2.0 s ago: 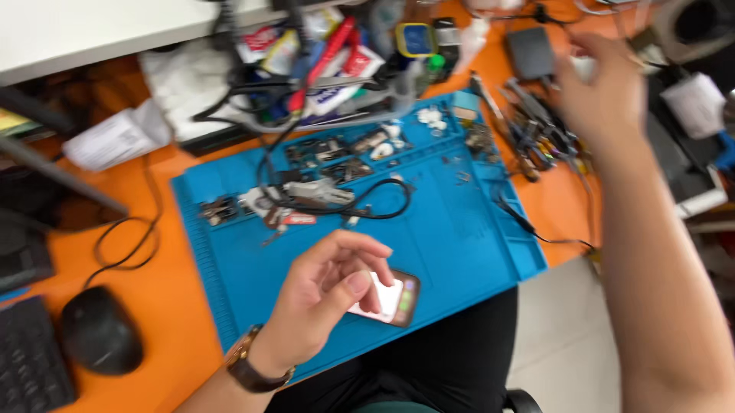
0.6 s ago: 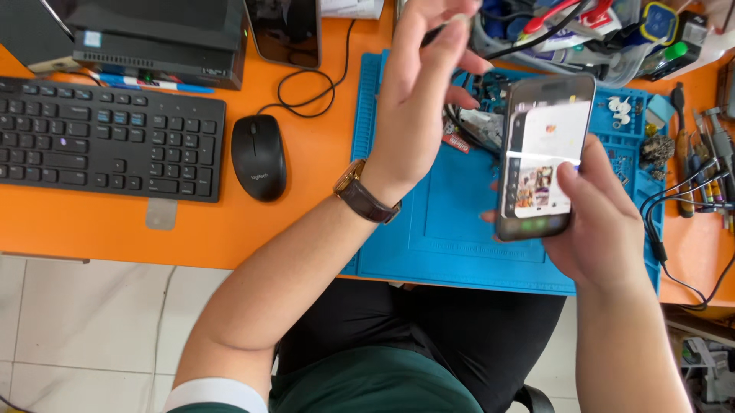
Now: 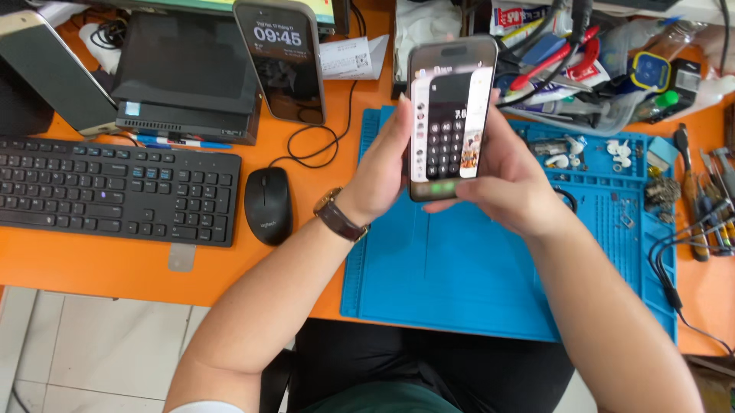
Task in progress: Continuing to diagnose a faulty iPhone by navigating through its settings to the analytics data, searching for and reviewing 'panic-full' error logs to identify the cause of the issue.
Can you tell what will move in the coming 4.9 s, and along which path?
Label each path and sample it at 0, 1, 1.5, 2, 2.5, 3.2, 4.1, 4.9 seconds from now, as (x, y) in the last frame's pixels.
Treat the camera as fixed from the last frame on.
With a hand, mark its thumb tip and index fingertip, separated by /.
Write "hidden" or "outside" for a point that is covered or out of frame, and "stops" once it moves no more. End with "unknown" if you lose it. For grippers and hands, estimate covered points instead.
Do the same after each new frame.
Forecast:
iPhone with lit screen: (450, 118) (443, 148) (436, 136) (430, 139) (447, 158) (455, 152) (453, 149) (460, 155)
left hand: (404, 112)/(457, 98) (397, 120)/(448, 79) (393, 118)/(450, 84) (386, 112)/(473, 121) (411, 130)/(480, 144) (417, 141)/(472, 144) (418, 138)/(481, 144) (414, 144)/(470, 148)
right hand: (455, 192)/(452, 101) (434, 223)/(424, 169) (502, 153)/(509, 136) (490, 192)/(454, 197) (485, 167)/(492, 100) (491, 158)/(487, 107) (475, 158)/(472, 103) (458, 190)/(473, 112)

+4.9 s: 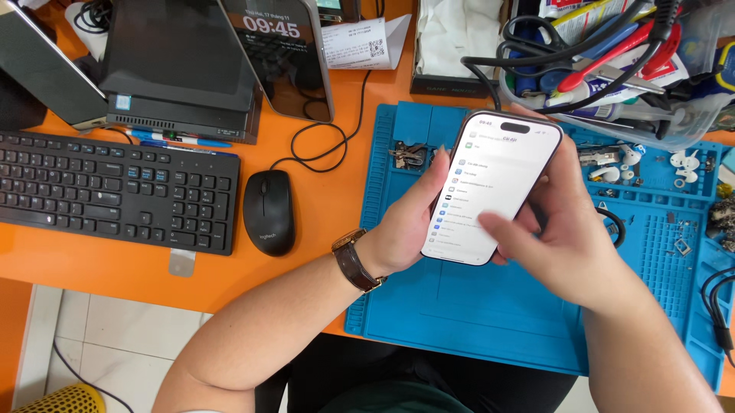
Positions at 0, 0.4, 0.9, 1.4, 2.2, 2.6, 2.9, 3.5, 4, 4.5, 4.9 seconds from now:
left hand: (435, 162)/(502, 161) (435, 162)/(498, 159) (436, 161)/(493, 154) (435, 160)/(498, 157) (426, 159)/(493, 148) (427, 158)/(493, 150) (426, 159)/(491, 150) (433, 158)/(526, 186) (441, 161)/(519, 165) (433, 163)/(482, 155) (433, 158)/(512, 165)
right hand: (484, 223)/(511, 127) (480, 228)/(515, 115) (473, 246)/(528, 104) (486, 231)/(512, 118) (505, 213)/(545, 106) (477, 222)/(547, 107) (489, 223)/(551, 109) (522, 208)/(549, 121) (522, 194)/(545, 128) (495, 227)/(542, 114) (523, 220)/(539, 114)

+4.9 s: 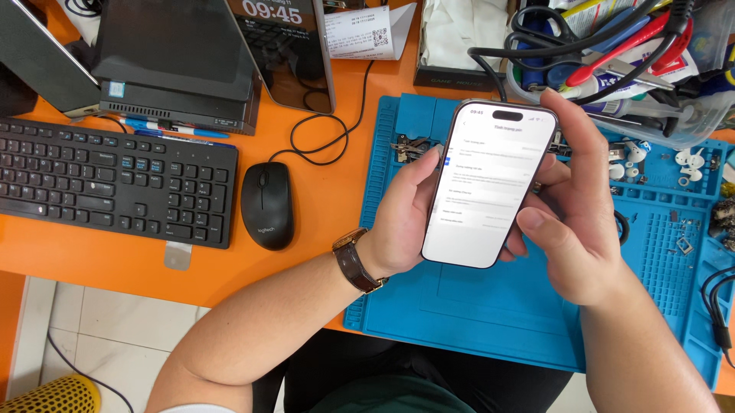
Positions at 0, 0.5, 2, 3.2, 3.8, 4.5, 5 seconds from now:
iPhone with lit screen: (488, 185) (488, 186) (492, 188) (490, 186) (501, 199) (553, 151) (600, 238)
left hand: (436, 151)/(516, 159) (437, 156)/(516, 154) (440, 158)/(528, 167) (442, 162)/(506, 159) (468, 180)/(470, 234) (510, 226)/(497, 134) (529, 298)/(557, 204)
right hand: (528, 217)/(547, 107) (569, 213)/(546, 109) (580, 219)/(545, 109) (536, 225)/(549, 108) (562, 168)/(551, 153) (670, 135)/(627, 125) (539, 171)/(519, 148)

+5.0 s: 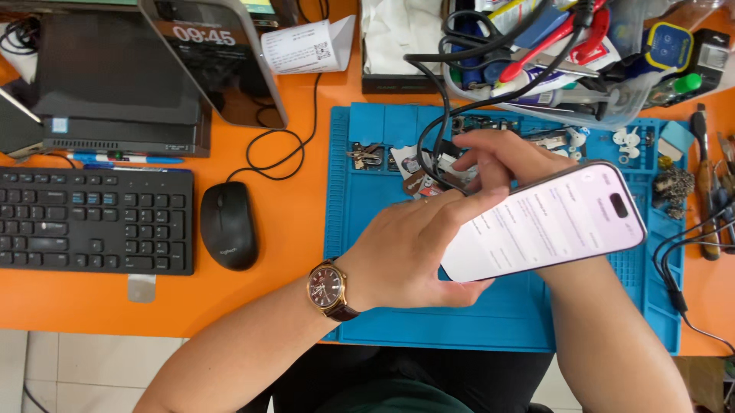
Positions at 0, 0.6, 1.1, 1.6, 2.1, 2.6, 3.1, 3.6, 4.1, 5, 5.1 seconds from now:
iPhone with lit screen: (540, 224) (528, 223) (533, 234) (529, 235) (528, 235) (520, 232) (520, 236) (518, 227) (515, 228) (520, 251) (524, 258)
left hand: (488, 289)/(496, 196) (477, 284)/(489, 201) (481, 294)/(493, 210) (479, 288)/(500, 211) (483, 299)/(501, 211) (477, 286)/(501, 206) (476, 287)/(501, 210) (475, 280)/(489, 200) (477, 286)/(489, 198) (481, 309)/(506, 212) (479, 311)/(511, 222)
right hand: (480, 167)/(460, 147) (474, 167)/(458, 152) (504, 146)/(472, 145) (493, 150)/(464, 151) (495, 147)/(463, 151) (478, 157)/(451, 156) (473, 162)/(445, 163) (467, 166)/(444, 151) (460, 175)/(437, 162) (481, 154)/(468, 113) (493, 150)/(478, 116)

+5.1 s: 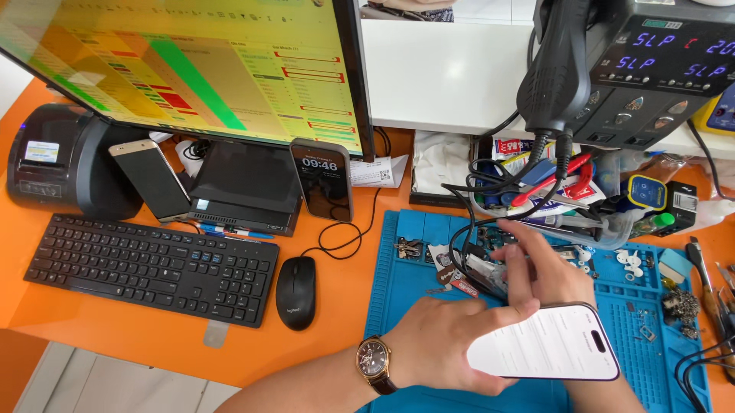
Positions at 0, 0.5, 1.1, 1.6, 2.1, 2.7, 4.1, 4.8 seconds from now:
iPhone with lit screen: (542, 343) (533, 335) (511, 284) (490, 243) (484, 252) (487, 257) (461, 271) (476, 267)
left hand: (505, 390)/(530, 311) (502, 368)/(529, 299) (499, 337)/(493, 249) (463, 275)/(468, 225) (476, 289)/(470, 233) (459, 277)/(474, 231) (428, 246)/(438, 249) (438, 256)/(458, 254)
right hand: (514, 253)/(502, 227) (492, 261)/(480, 246) (483, 304)/(481, 275) (515, 278)/(497, 232) (503, 289)/(498, 239) (490, 293)/(495, 237) (466, 302)/(462, 252) (484, 302)/(480, 250)

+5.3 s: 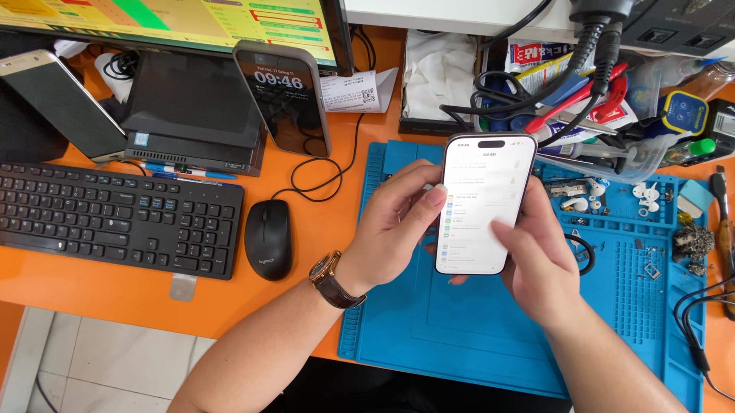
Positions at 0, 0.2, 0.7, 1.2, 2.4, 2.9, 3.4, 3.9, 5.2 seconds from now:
iPhone with lit screen: (483, 205) (483, 204) (464, 211) (467, 210) (461, 215) (463, 213) (473, 208) stops
left hand: (441, 201)/(467, 185) (439, 201)/(464, 185) (433, 195)/(442, 203) (441, 207)/(455, 188) (427, 193)/(446, 200) (417, 192)/(449, 201) (428, 196)/(449, 209) (428, 197)/(452, 208) (432, 199)/(447, 214)
right hand: (494, 227)/(491, 178) (483, 243)/(492, 177) (469, 248)/(473, 188) (473, 251)/(475, 187) (464, 254)/(464, 198) (472, 254)/(472, 188) (476, 263)/(486, 174) (483, 244)/(480, 173) (487, 245)/(479, 172)

